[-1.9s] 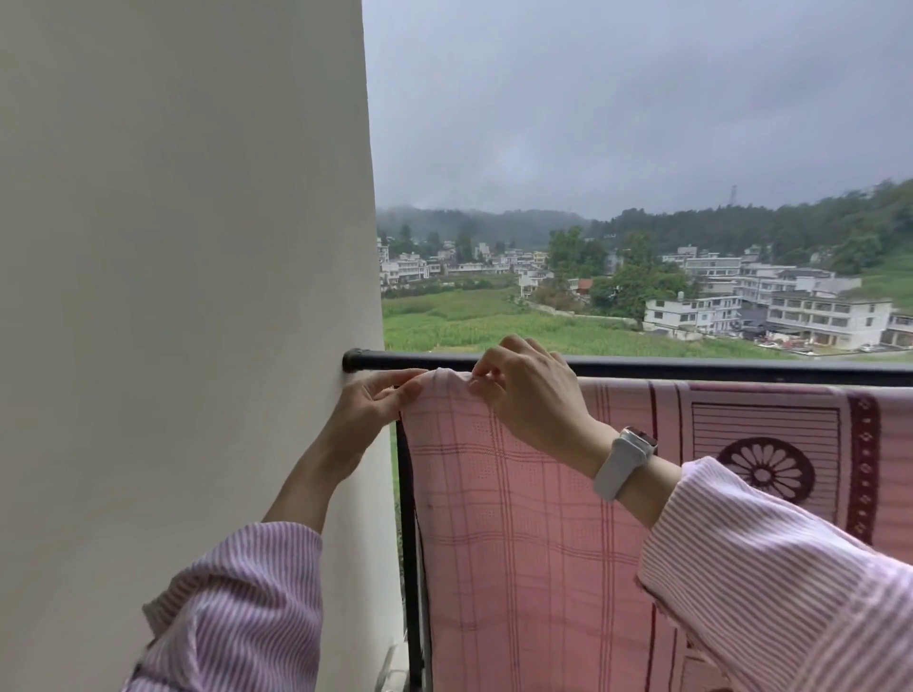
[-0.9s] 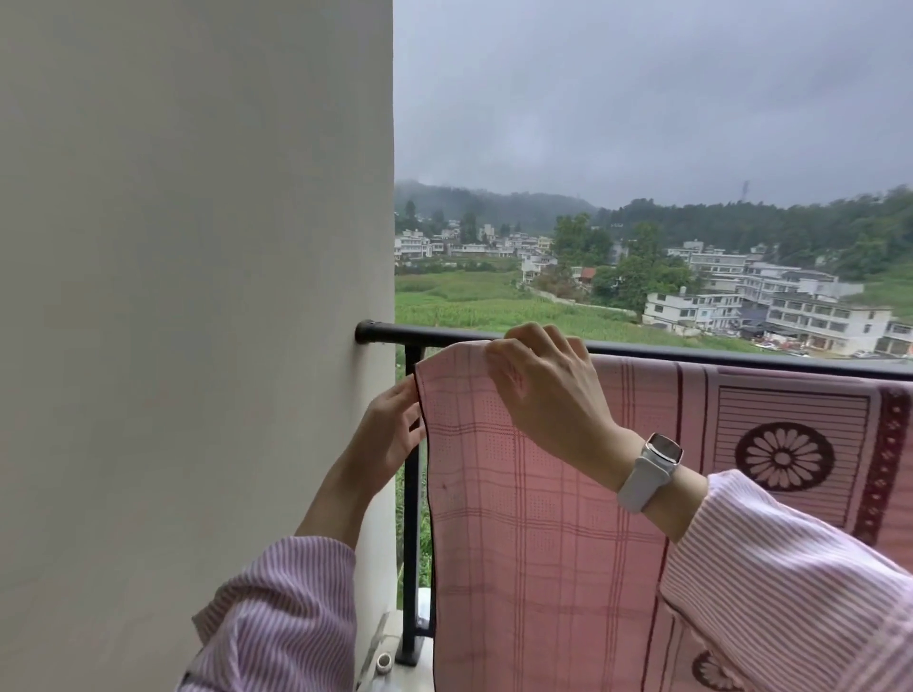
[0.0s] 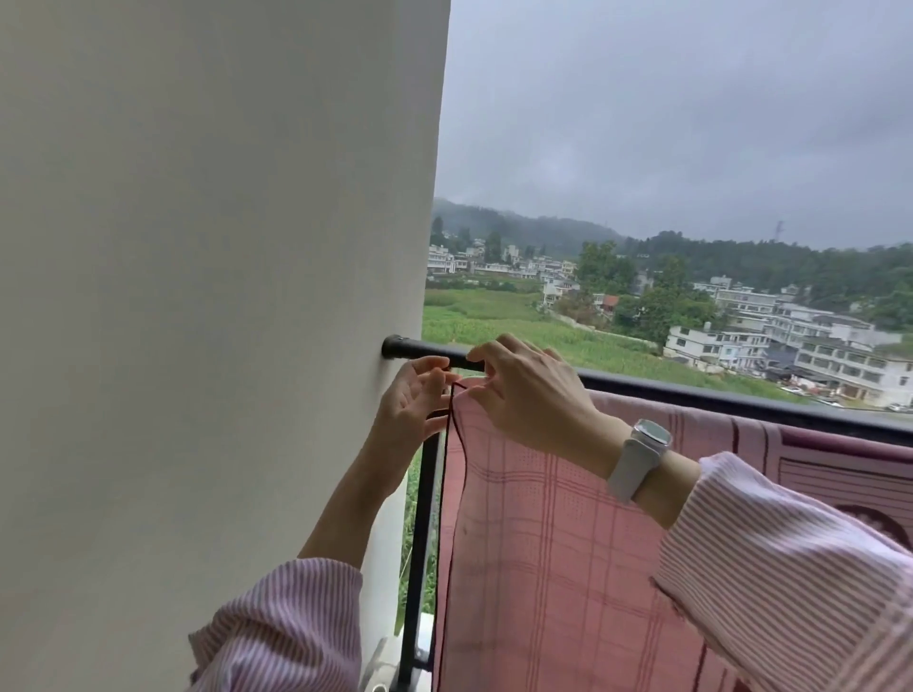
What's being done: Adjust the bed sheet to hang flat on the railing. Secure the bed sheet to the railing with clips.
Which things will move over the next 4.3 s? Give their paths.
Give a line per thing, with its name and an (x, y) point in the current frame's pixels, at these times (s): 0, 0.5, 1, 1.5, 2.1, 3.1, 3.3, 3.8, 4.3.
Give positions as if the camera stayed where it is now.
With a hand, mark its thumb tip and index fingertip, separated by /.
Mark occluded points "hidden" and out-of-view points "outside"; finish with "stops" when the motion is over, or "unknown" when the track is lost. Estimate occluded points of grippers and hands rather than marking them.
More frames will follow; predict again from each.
pink patterned bed sheet: (628, 556) (686, 586) (696, 603) (899, 676) outside outside outside outside hidden
left hand: (452, 373)/(456, 365) (472, 375)/(463, 429) (452, 381)/(458, 377) (776, 468)/(747, 414) outside unknown
right hand: (463, 377)/(463, 345) (557, 394)/(549, 385) (588, 408)/(572, 384) outside outside unknown

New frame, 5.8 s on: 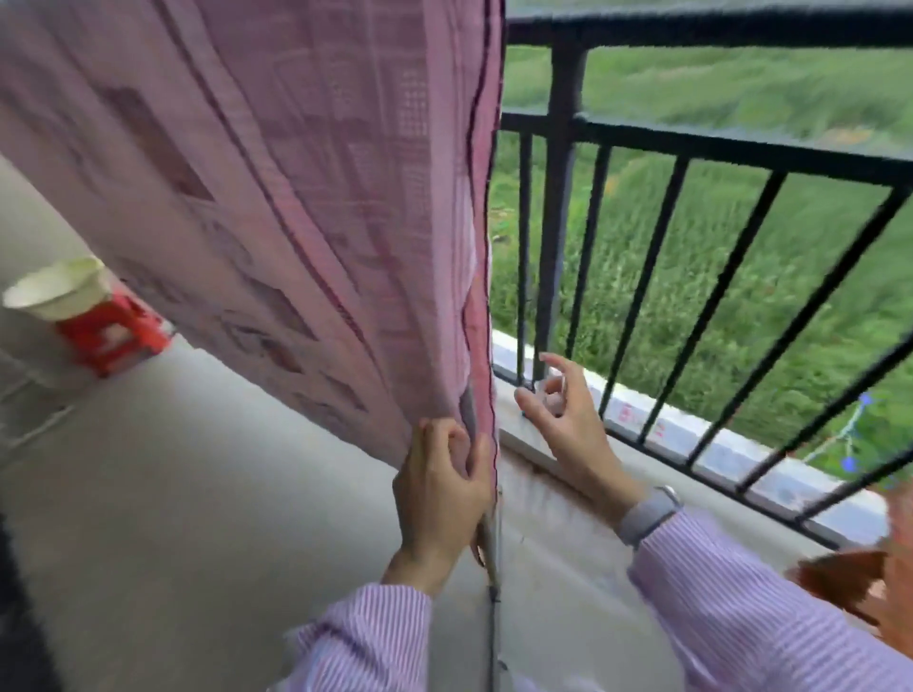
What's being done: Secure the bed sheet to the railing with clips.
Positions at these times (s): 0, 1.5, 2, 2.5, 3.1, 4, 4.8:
pink patterned bed sheet: (314, 214) (306, 243) (307, 244) (297, 234) (305, 239) (299, 221) (302, 209)
white plastic clip: (549, 395) (500, 324) (515, 284) (524, 296) (520, 295) (545, 310) (529, 283)
left hand: (487, 436)/(465, 435) (486, 341)/(478, 323) (488, 368)/(490, 353) (498, 233)/(461, 217) (456, 245)/(456, 231) (492, 217)/(480, 258) (510, 203)/(505, 248)
right hand: (514, 387)/(533, 357) (527, 321)/(489, 317) (480, 299)/(493, 298) (488, 302)/(480, 301) (491, 290)/(471, 252) (532, 308)/(520, 308) (555, 287)/(548, 282)

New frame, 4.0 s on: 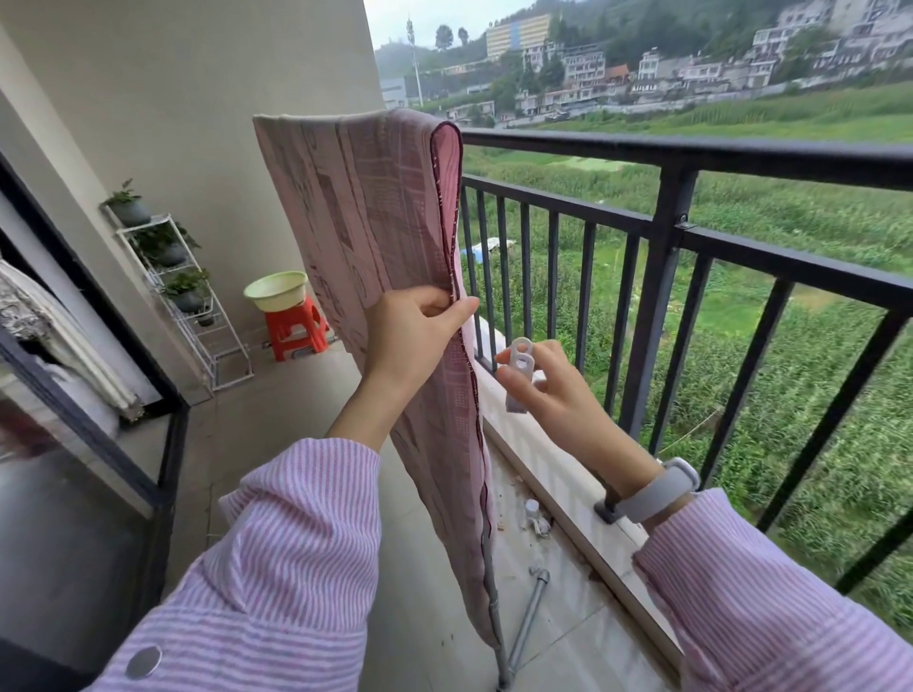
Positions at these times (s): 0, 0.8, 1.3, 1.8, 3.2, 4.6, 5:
pink patterned bed sheet: (378, 271) (378, 264) (386, 261) (408, 337) (408, 337) (412, 354) (421, 355)
white plastic clip: (521, 374) (501, 346) (497, 354) (485, 350) stops
white plastic clip: hidden hidden hidden hidden outside (501, 485) (511, 492)
left hand: (472, 292)/(462, 319) (481, 285)/(471, 314) (466, 309)/(471, 306) (538, 593)/(554, 566) outside (447, 502)/(452, 492) (473, 508)/(476, 506)
right hand: (496, 365)/(493, 365) (501, 351)/(509, 348) (479, 360)/(503, 338) (596, 637)/(622, 602) outside (483, 481)/(487, 496) (500, 502)/(501, 512)

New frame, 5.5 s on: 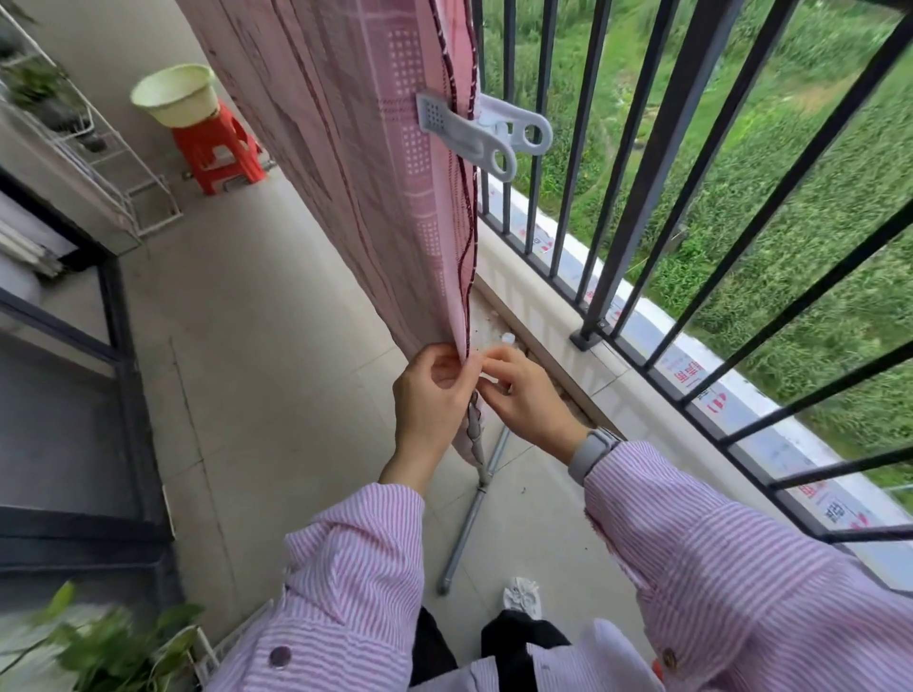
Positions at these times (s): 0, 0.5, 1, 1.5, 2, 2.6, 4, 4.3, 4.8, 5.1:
pink patterned bed sheet: (364, 171) (359, 159) (367, 159) (359, 166) (354, 151) (345, 145) (340, 132) (323, 110) (436, 51) (436, 51)
white plastic clip: (494, 380) (534, 431) (483, 385) (518, 431) (522, 395) (507, 391) (491, 397) (485, 372) (481, 381) (481, 381)
left hand: (476, 356)/(470, 356) (453, 349)/(453, 371) (468, 354)/(465, 380) (461, 346)/(457, 360) (465, 351)/(458, 368) (468, 352)/(462, 368) (474, 344)/(463, 376) (474, 348)/(462, 376) (488, 488)/(500, 456) outside
right hand: (477, 378)/(458, 365) (529, 400)/(516, 389) (469, 385)/(473, 371) (514, 390)/(501, 382) (540, 372)/(516, 388) (508, 408)/(492, 405) (499, 419)/(509, 427) (483, 380)/(499, 380) (536, 547)/(567, 516) outside

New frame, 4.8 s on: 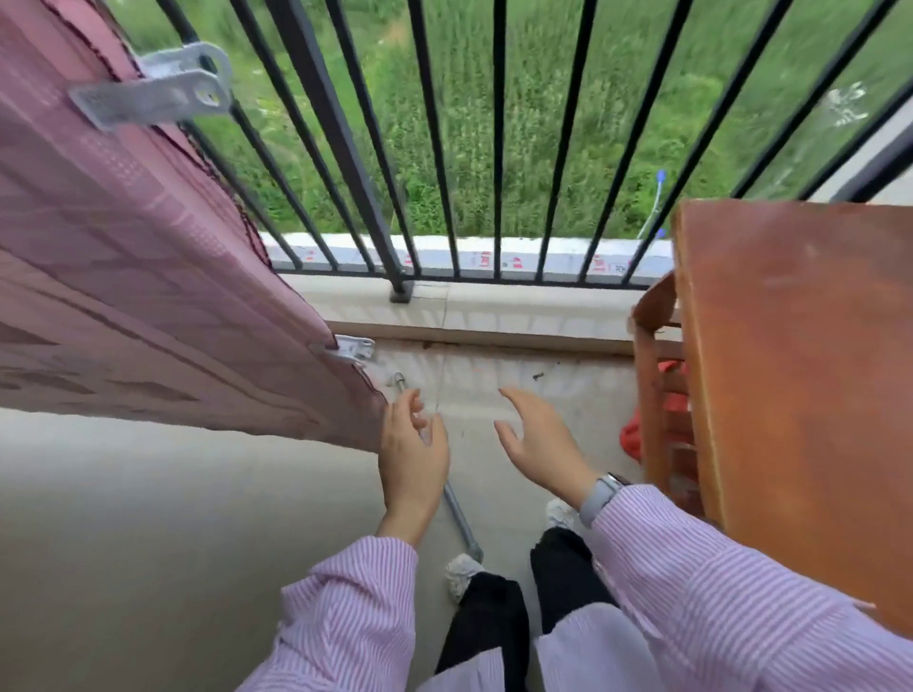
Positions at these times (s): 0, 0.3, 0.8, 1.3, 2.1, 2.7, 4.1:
white plastic clip: hidden outside outside (710, 510) outside outside outside
left hand: (434, 413)/(421, 386) (651, 492)/(642, 452) (798, 654)/(837, 601) (595, 500)/(592, 474) outside outside outside
right hand: (498, 418)/(498, 382) (710, 517)/(703, 485) outside (671, 508)/(670, 468) outside outside outside

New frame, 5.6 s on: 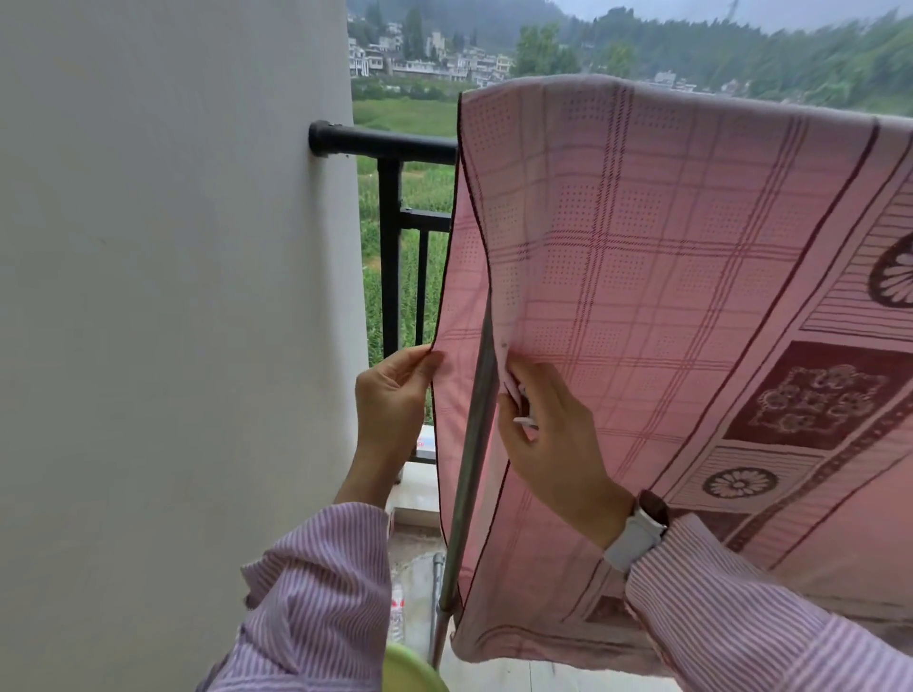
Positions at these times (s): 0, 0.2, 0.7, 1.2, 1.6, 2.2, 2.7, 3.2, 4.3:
pink patterned bed sheet: (671, 364) (676, 359) (680, 362) (671, 356) (675, 383) (667, 389) (679, 360) (811, 400) (811, 400)
white plastic clip: (522, 414) (527, 416) (539, 420) (549, 391) (494, 295) (459, 344) (463, 340) hidden hidden
left hand: (438, 355)/(433, 332) (438, 358)/(444, 346) (495, 357)/(475, 341) (449, 357)/(442, 363) (454, 355)/(457, 357) (454, 373)/(443, 373) (446, 381)/(436, 375) (798, 633)/(765, 583) outside
right hand: (500, 392)/(497, 356) (480, 397)/(474, 350) (518, 409)/(495, 363) (527, 405)/(515, 353) (500, 310)/(486, 266) (443, 315)/(443, 317) (515, 358)/(481, 326) (911, 670)/(876, 625) outside

